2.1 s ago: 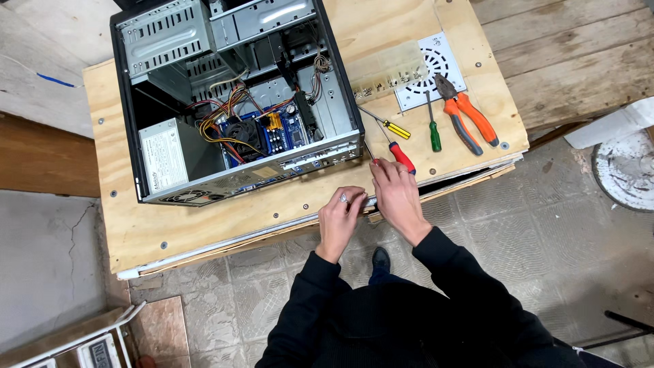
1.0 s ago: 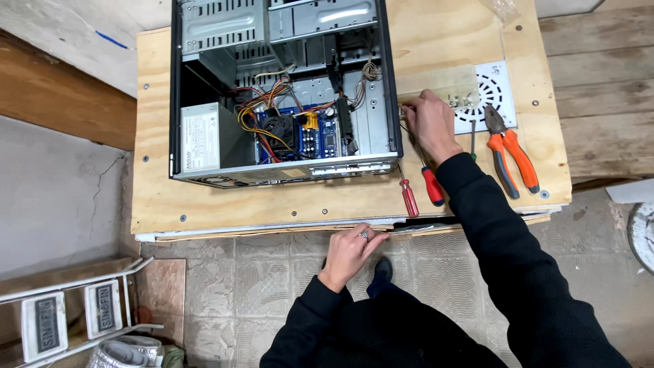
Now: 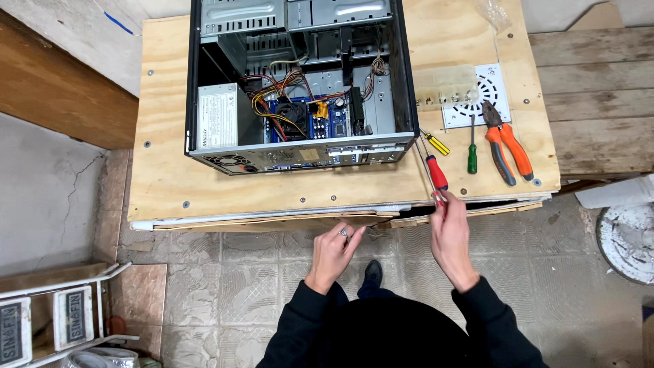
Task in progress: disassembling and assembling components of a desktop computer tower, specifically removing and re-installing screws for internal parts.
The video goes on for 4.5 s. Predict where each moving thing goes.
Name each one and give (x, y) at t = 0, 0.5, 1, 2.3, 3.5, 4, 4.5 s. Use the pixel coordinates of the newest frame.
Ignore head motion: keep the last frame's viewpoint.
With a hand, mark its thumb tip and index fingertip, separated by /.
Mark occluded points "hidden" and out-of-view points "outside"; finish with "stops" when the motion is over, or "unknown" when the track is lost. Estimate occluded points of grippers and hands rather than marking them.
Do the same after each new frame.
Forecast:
long screwdriver with translucent red handle: (433, 187) (392, 248) (271, 244) (218, 219) (194, 219) (212, 219) (214, 219)
left hand: (363, 230)/(350, 244) (324, 234)/(329, 225) (195, 190)/(202, 183) (227, 153)/(235, 142) stops
right hand: (439, 210)/(441, 193) (409, 272)/(408, 252) (297, 264)/(302, 244) (247, 242)/(256, 235) (238, 242)/(235, 235) (235, 234)/(260, 230) (245, 236)/(258, 232)

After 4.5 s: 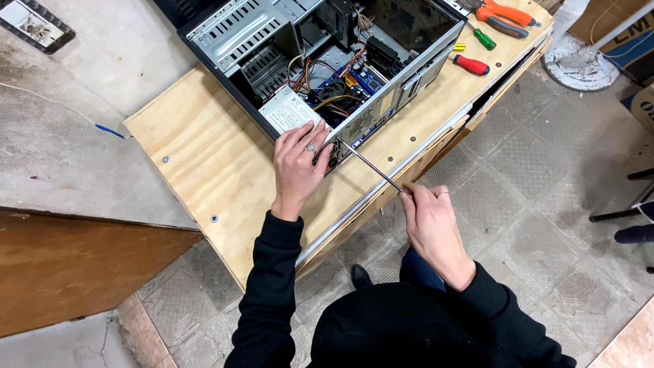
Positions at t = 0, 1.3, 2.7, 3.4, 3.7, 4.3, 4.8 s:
left hand: (331, 145)/(330, 131) (331, 145)/(330, 132) (333, 139)/(341, 135) (339, 137)/(339, 137) (339, 138)/(340, 136) (334, 140)/(343, 131) (332, 140)/(343, 137)
right hand: (403, 196)/(405, 191) (405, 197)/(407, 182) (409, 196)/(411, 182) (404, 195)/(405, 184) (406, 198)/(412, 180) (404, 194)/(407, 186) (417, 189)/(406, 185)

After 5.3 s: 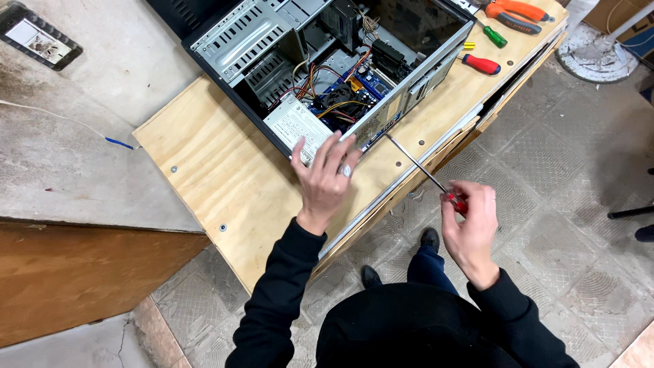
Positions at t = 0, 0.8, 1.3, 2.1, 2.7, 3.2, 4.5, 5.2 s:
long screwdriver with translucent red handle: (434, 181) (504, 141) (520, 1) (419, 26) (517, 1) (431, 169) (371, 219) (372, 221)
left hand: (355, 151)/(358, 149) (473, 162)/(476, 158) (514, 105)/(512, 104) (500, 93)/(500, 90) (459, 119)/(459, 111) (303, 165)/(297, 147) (317, 177)/(310, 152) (316, 177)/(310, 152)
right hand: (447, 196)/(450, 186) (473, 171)/(503, 173) (507, 25)/(509, 23) (424, 33)/(431, 32) (520, 24)/(517, 16) (459, 180)/(442, 171) (387, 241)/(380, 226) (387, 240)/(381, 225)

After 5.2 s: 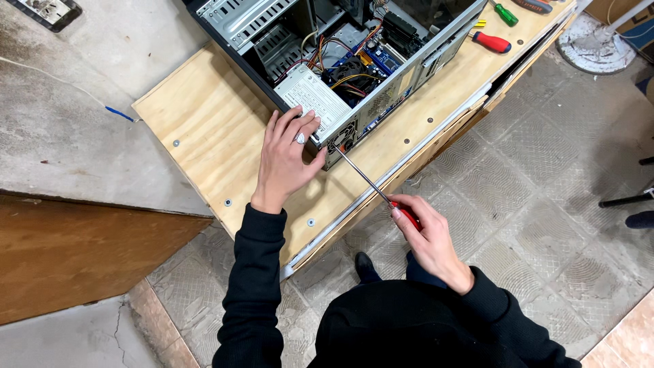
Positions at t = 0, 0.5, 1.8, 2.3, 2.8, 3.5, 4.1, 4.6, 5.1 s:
left hand: (325, 149)/(320, 122) (326, 147)/(320, 121) (327, 148)/(321, 122) (328, 148)/(322, 123) (326, 152)/(322, 127) (295, 68)/(295, 86) (289, 68)/(292, 83) stops
right hand: (396, 212)/(390, 197) (396, 213)/(388, 199) (391, 211)/(385, 204) (397, 207)/(404, 195) (395, 208)/(400, 195) (393, 213)/(401, 199) (391, 211)/(395, 200) (391, 213)/(387, 217) (390, 212)/(387, 215)

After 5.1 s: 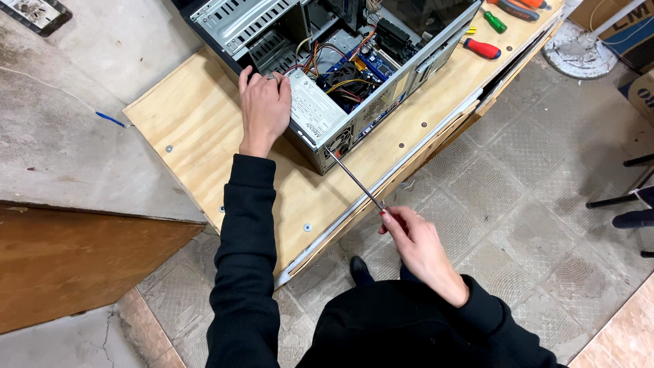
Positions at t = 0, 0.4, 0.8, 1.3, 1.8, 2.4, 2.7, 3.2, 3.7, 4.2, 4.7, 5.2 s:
long screwdriver with translucent red handle: (372, 198) (372, 198) (374, 197) (373, 197) (377, 195) (374, 198) (376, 193) (382, 175) (374, 203) stops
right hand: (385, 217)/(381, 220) (386, 221)/(386, 213) (382, 217)/(391, 201) (377, 221)/(390, 208) (383, 220)/(395, 199) (384, 219)/(381, 202) (391, 215)/(391, 203) (359, 199)/(378, 204) (381, 223)/(380, 214) (378, 217)/(376, 212) stops

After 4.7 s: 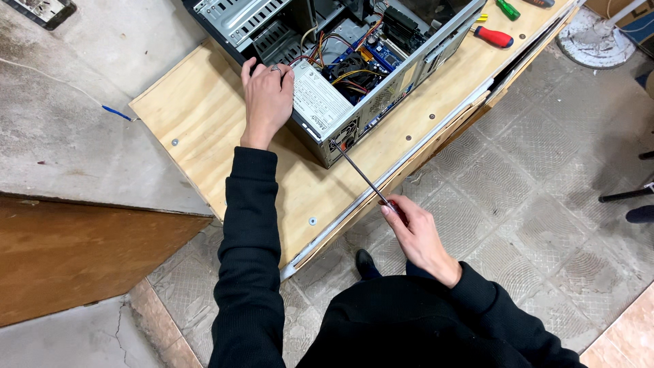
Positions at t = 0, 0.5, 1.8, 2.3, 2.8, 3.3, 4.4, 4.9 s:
long screwdriver with translucent red handle: (379, 194) (379, 195) (377, 191) (378, 191) (384, 185) (387, 188) (386, 178) (429, 187)
left hand: (289, 69)/(293, 76) (288, 69)/(294, 76) (288, 68)/(294, 76) (287, 69)/(293, 77) (287, 69)/(293, 77) (290, 70)/(293, 75) (293, 73)/(288, 73) (322, 154)/(326, 150)
right hand: (384, 209)/(382, 206) (385, 211)/(381, 206) (386, 207)/(381, 207) (388, 205)/(380, 212) (395, 203)/(397, 196) (397, 209)/(403, 196) (416, 190)/(401, 189) (444, 203)/(447, 197)

